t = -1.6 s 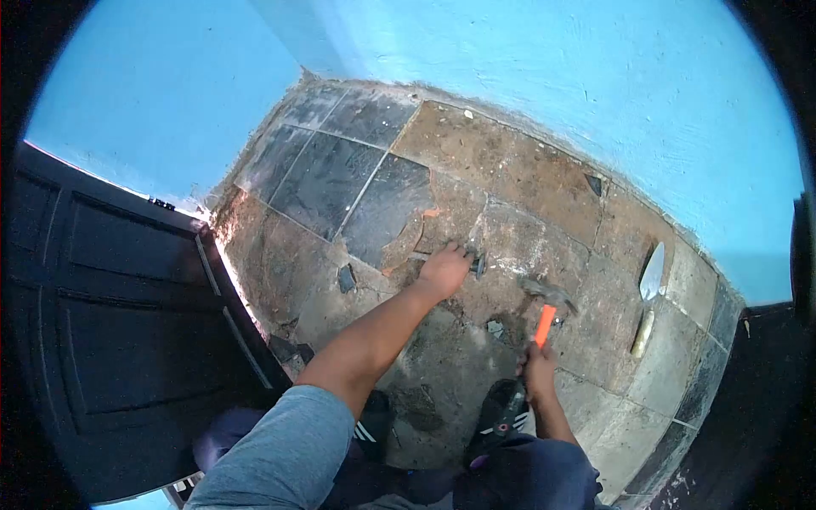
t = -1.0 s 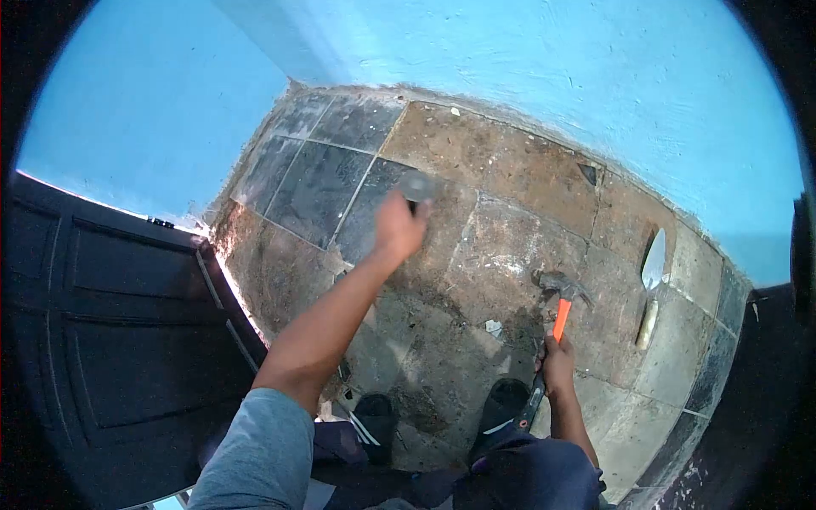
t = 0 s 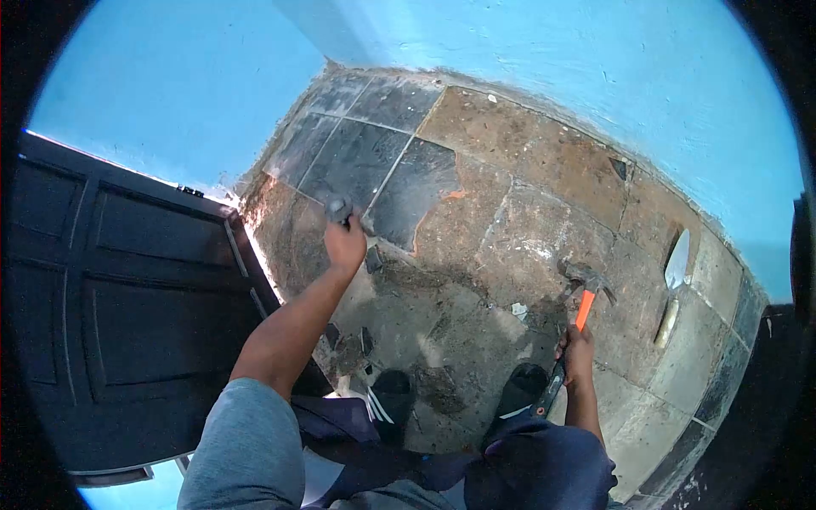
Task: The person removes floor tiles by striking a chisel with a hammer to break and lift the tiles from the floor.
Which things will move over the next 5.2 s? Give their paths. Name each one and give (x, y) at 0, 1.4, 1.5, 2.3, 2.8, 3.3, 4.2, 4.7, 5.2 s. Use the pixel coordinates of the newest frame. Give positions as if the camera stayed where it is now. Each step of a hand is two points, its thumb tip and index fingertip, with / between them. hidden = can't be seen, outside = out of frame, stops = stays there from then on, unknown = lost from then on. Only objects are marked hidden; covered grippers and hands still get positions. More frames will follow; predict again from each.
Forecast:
claw hammer with orange and black handle: (581, 319) (593, 272) (592, 266) (596, 266) (645, 250) (589, 191) (555, 219) (598, 192) (582, 164)
chisel with black hand guard: (342, 224) (405, 199) (432, 171) (499, 138) (507, 142) (508, 147) (509, 147) (513, 152) (512, 154)
left hand: (356, 216)/(351, 213) (426, 193)/(409, 190) (453, 163)/(437, 163) (521, 142)/(514, 135) (522, 149)/(511, 146) (523, 150)/(510, 148) (529, 151)/(515, 150) (529, 155)/(515, 152) (525, 158)/(516, 150)
right hand: (573, 321)/(569, 330) (583, 267)/(581, 277) (583, 263)/(582, 272) (588, 270)/(587, 272) (636, 247)/(635, 248) (581, 193)/(581, 192) (547, 217)/(547, 218) (596, 190)/(600, 188) (578, 164)/(584, 155)

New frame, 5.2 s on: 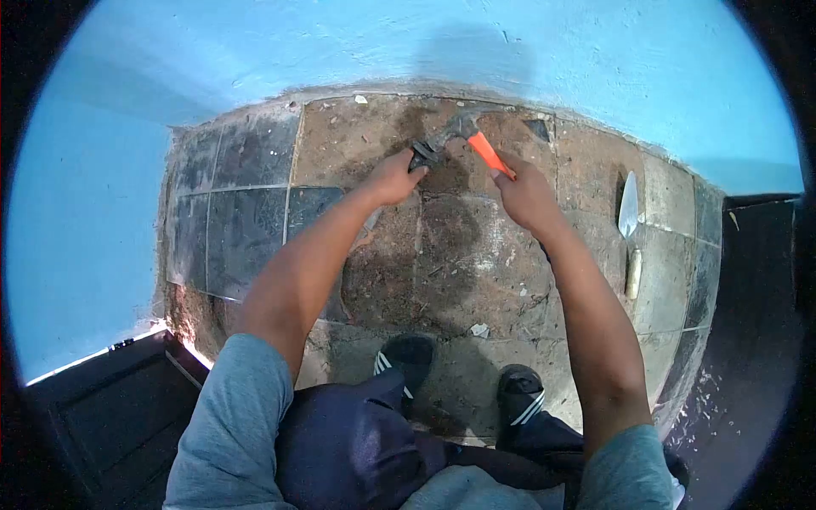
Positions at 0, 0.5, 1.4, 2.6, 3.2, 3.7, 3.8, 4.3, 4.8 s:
claw hammer with orange and black handle: (502, 168) (524, 216) (637, 139) (509, 222) (551, 182) (524, 215) (523, 217) (514, 221) (544, 206)
chisel with black hand guard: (408, 168) (394, 160) (407, 169) (408, 166) (408, 169) (394, 156) (395, 158) (406, 160) (406, 163)
right hand: (498, 172)/(501, 153) (521, 213)/(526, 202) (619, 139)/(630, 124) (507, 223)/(497, 228) (549, 180)/(542, 189) (523, 212)/(517, 229) (520, 214)/(514, 231) (511, 220)/(502, 235) (545, 201)/(535, 217)

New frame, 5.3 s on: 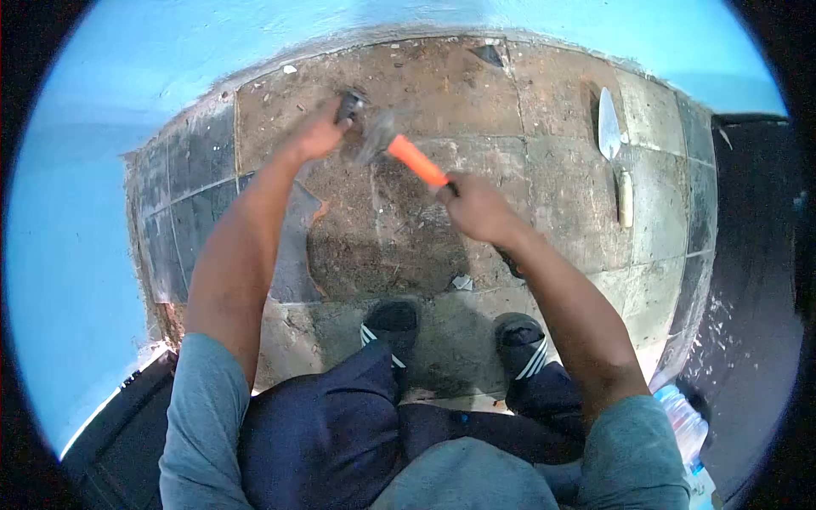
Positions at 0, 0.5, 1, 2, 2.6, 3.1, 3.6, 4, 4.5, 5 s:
claw hammer with orange and black handle: (440, 181) (484, 129) (459, 120) (487, 154) (483, 155) (469, 107) (601, 59) (437, 144) (477, 162) (473, 165)
chisel with black hand guard: (335, 122) (336, 117) (338, 127) (327, 116) (305, 103) (334, 114) (331, 114) (335, 114) (333, 122) (340, 125)
left hand: (351, 119)/(342, 104) (357, 116)/(343, 117) (363, 128)/(353, 126) (346, 117)/(339, 111) (327, 102)/(323, 100) (352, 116)/(349, 108) (349, 117)/(344, 113) (350, 119)/(344, 114) (350, 125)/(346, 127) (357, 131)/(349, 122)
right hand: (440, 182)/(450, 181) (474, 132)/(481, 148) (448, 122)/(454, 137) (483, 150)/(479, 172) (478, 151)/(472, 161) (456, 108)/(460, 114) (577, 45)/(568, 60) (429, 142)/(437, 144) (467, 158)/(465, 166) (462, 162)/(460, 159)

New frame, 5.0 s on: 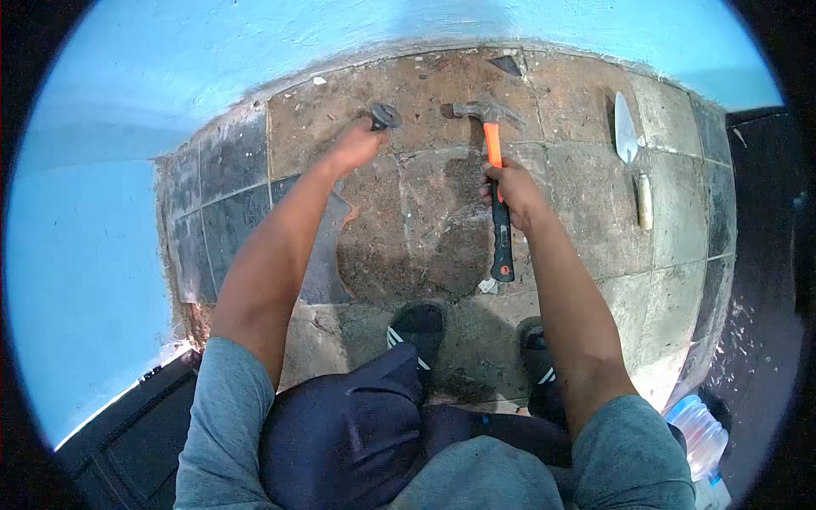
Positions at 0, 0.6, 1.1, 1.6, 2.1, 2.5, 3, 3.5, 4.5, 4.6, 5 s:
claw hammer with orange and black handle: (496, 170) (623, 61) (490, 157) (510, 150) (506, 163) (514, 160) (513, 167) (500, 181) stops
chisel with black hand guard: (370, 133) (373, 134) (370, 155) (301, 165) (299, 227) (299, 201) (336, 153) (348, 148) (336, 142) stops
small brown tile shard: hidden hidden hidden (236, 272) (210, 266) stops
left hand: (386, 138)/(378, 131) (389, 137)/(379, 135) (380, 160)/(373, 149) (318, 163)/(319, 158) (324, 208)/(324, 206) (325, 186)/(321, 183) (357, 145)/(352, 146) (364, 145)/(359, 143) (354, 135)/(350, 131) stops
right hand: (486, 167)/(484, 165) (601, 47)/(587, 61) (480, 149)/(485, 160) (502, 147)/(506, 157) (501, 159)/(504, 170) (506, 155)/(507, 164) (504, 162)/(504, 171) (496, 177)/(491, 183) stops

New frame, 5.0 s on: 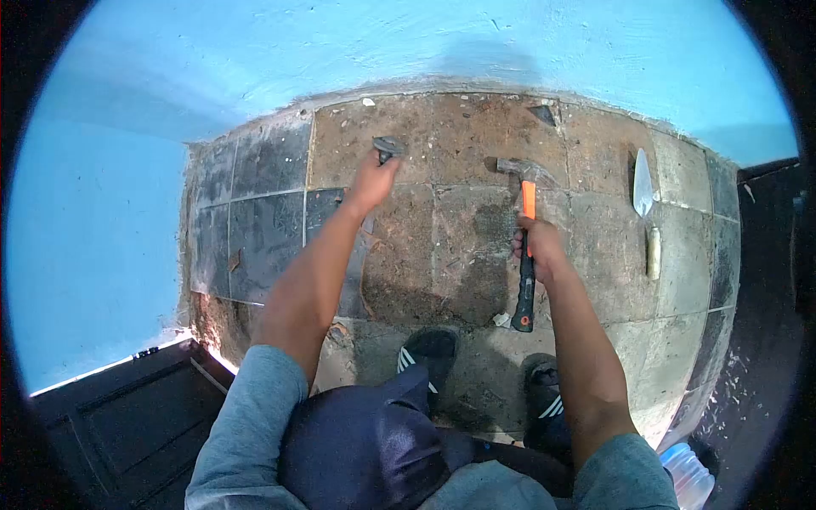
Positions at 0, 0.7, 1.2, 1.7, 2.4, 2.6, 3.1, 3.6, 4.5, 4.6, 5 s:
claw hammer with orange and black handle: (528, 222) (524, 129) (593, 95) (528, 205) (518, 229) (528, 211) (482, 156) (521, 122) (574, 240) stops
chisel with black hand guard: (380, 166) (386, 169) (391, 173) (390, 171) (392, 170) (395, 173) (392, 175) (395, 175) (421, 234) (413, 221) (396, 198)
left hand: (396, 162)/(393, 159) (400, 167)/(399, 161) (406, 171)/(401, 168) (405, 170)/(402, 164) (406, 169)/(403, 161) (408, 170)/(407, 161) (405, 172)/(402, 162) (408, 173)/(404, 162) (447, 250)/(441, 239) (440, 236)/(433, 226) (420, 206)/(417, 198)
right hand: (521, 217)/(517, 224) (515, 121)/(521, 127) (557, 88)/(557, 100) (517, 196)/(516, 205) (505, 247)/(499, 255) (516, 235)/(520, 243) (502, 182)/(514, 170) (521, 167)/(532, 157) (574, 275)/(576, 271) stops

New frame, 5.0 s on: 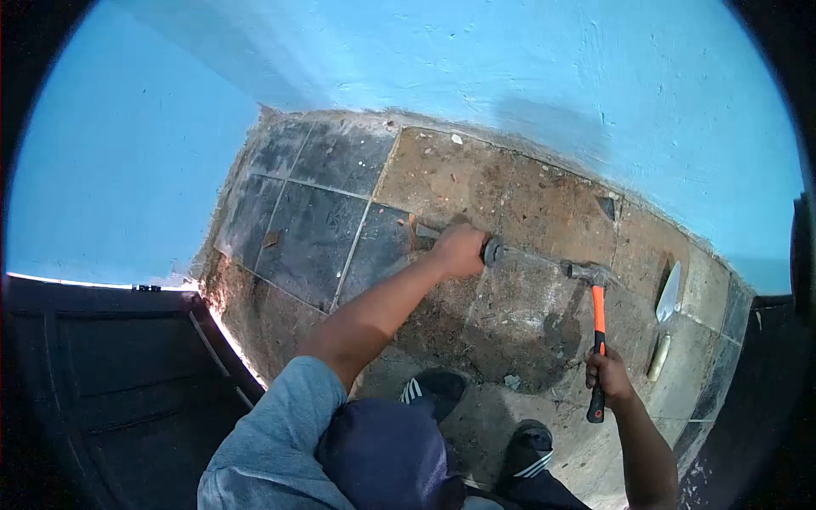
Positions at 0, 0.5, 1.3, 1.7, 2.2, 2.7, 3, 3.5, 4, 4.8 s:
claw hammer with orange and black handle: (599, 328) (596, 329) (582, 304) (566, 283) (577, 300) (580, 292) (644, 274) (553, 279) (582, 284) (559, 309)
chisel with black hand guard: (463, 244) (461, 232) (462, 226) (461, 224) (461, 232) (468, 232) (468, 220) (467, 220) (465, 241) (465, 243)
left hand: (482, 259)/(481, 250) (479, 247)/(477, 239) (478, 238)/(475, 231) (480, 237)/(474, 229) (482, 244)/(477, 235) (487, 239)/(483, 232) (492, 226)/(485, 220) (490, 231)/(482, 224) (487, 250)/(479, 244) (488, 255)/(480, 246)
right hand: (590, 361)/(593, 356) (586, 361)/(588, 356) (583, 296)/(575, 303) (560, 275)/(550, 285) (573, 290)/(565, 301) (579, 287)/(570, 296) (645, 269)/(631, 272) (551, 272)/(543, 285) (586, 278)/(573, 290) (558, 301)/(548, 313)

